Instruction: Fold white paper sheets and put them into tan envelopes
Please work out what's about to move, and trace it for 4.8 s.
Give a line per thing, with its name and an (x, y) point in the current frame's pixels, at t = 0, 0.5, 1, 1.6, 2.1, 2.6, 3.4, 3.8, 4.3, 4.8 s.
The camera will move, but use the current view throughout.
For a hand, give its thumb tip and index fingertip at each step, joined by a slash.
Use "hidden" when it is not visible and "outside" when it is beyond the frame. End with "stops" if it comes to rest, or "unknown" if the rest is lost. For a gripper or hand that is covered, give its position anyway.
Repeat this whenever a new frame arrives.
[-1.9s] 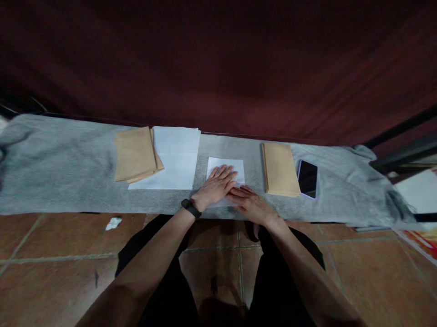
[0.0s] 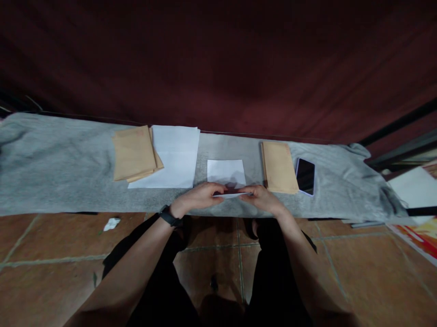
left hand: (224, 200)/(229, 197) (220, 193)/(222, 192) (216, 200)/(218, 198) (214, 201)/(215, 199) (214, 195)/(220, 191) unknown
right hand: (239, 197)/(233, 195) (241, 190)/(237, 189) (247, 171)/(233, 176) (231, 178)/(227, 170) (236, 179)/(229, 173) (250, 185)/(241, 181) (242, 176)/(246, 178) (242, 174)/(247, 173) (242, 171)/(247, 171) (232, 173)/(230, 165)

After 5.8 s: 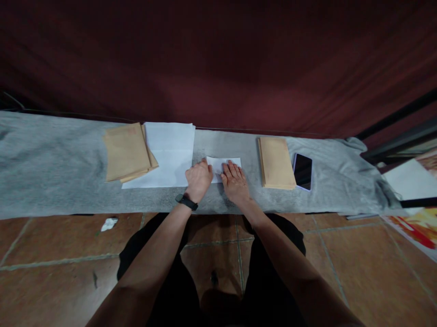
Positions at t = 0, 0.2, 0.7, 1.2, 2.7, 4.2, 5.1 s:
left hand: (209, 167)/(205, 166) (209, 167)/(204, 165) (221, 168)/(217, 160) (229, 176)/(223, 164) (220, 178)/(215, 164) (237, 184)/(234, 170) (220, 178)/(216, 164)
right hand: (222, 176)/(224, 165) (222, 177)/(224, 165) (223, 178)/(224, 165) (228, 178)/(227, 165) (237, 179)/(241, 166) (238, 185)/(236, 171) (234, 179)/(237, 166)

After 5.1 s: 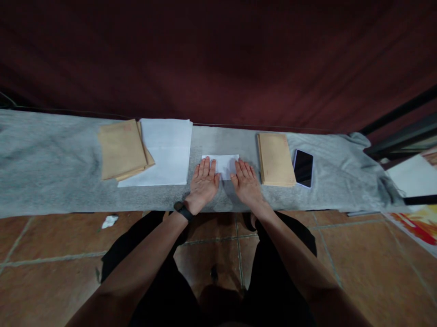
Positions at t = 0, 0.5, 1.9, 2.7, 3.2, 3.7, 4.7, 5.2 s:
right hand: (232, 176)/(236, 163) (225, 174)/(226, 162) (228, 168)/(231, 156) (228, 167)/(232, 155) (233, 168)/(239, 156) (224, 187)/(223, 173) (222, 197)/(217, 188) (234, 179)/(226, 178)

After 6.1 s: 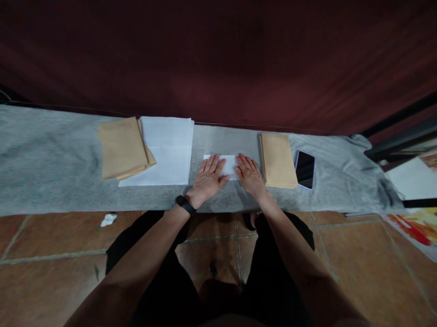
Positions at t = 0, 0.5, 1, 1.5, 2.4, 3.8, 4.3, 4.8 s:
left hand: (228, 176)/(224, 161) (220, 174)/(219, 160) (217, 173)/(214, 160) (216, 173)/(216, 160) (234, 191)/(235, 175) (226, 181)/(227, 167) (222, 178)/(222, 162) (218, 173)/(214, 158)

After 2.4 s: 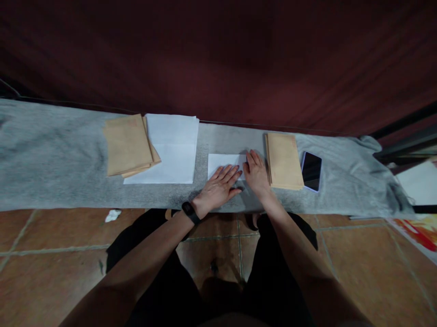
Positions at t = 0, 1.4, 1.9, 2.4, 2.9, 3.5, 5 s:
left hand: (239, 191)/(240, 175) (231, 181)/(232, 166) (227, 177)/(227, 162) (223, 172)/(219, 157) (245, 190)/(248, 182) (238, 177)/(241, 164) (230, 174)/(222, 156)
right hand: (244, 164)/(244, 154) (237, 169)/(239, 157) (237, 169)/(242, 156) (241, 168)/(245, 156) (244, 164)/(243, 156) (237, 173)/(236, 161) (251, 174)/(242, 163)

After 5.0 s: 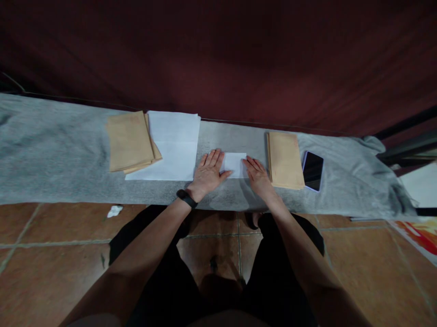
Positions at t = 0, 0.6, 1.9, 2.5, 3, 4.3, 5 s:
left hand: (231, 172)/(223, 154) (231, 172)/(223, 154) (243, 191)/(245, 175) (237, 180)/(235, 164) (232, 174)/(229, 159) (231, 174)/(228, 159) (228, 170)/(222, 154)
right hand: (251, 173)/(243, 161) (242, 177)/(241, 162) (247, 164)/(245, 154) (247, 164)/(248, 154) (245, 167)/(246, 156) (242, 173)/(244, 160) (240, 182)/(242, 167)

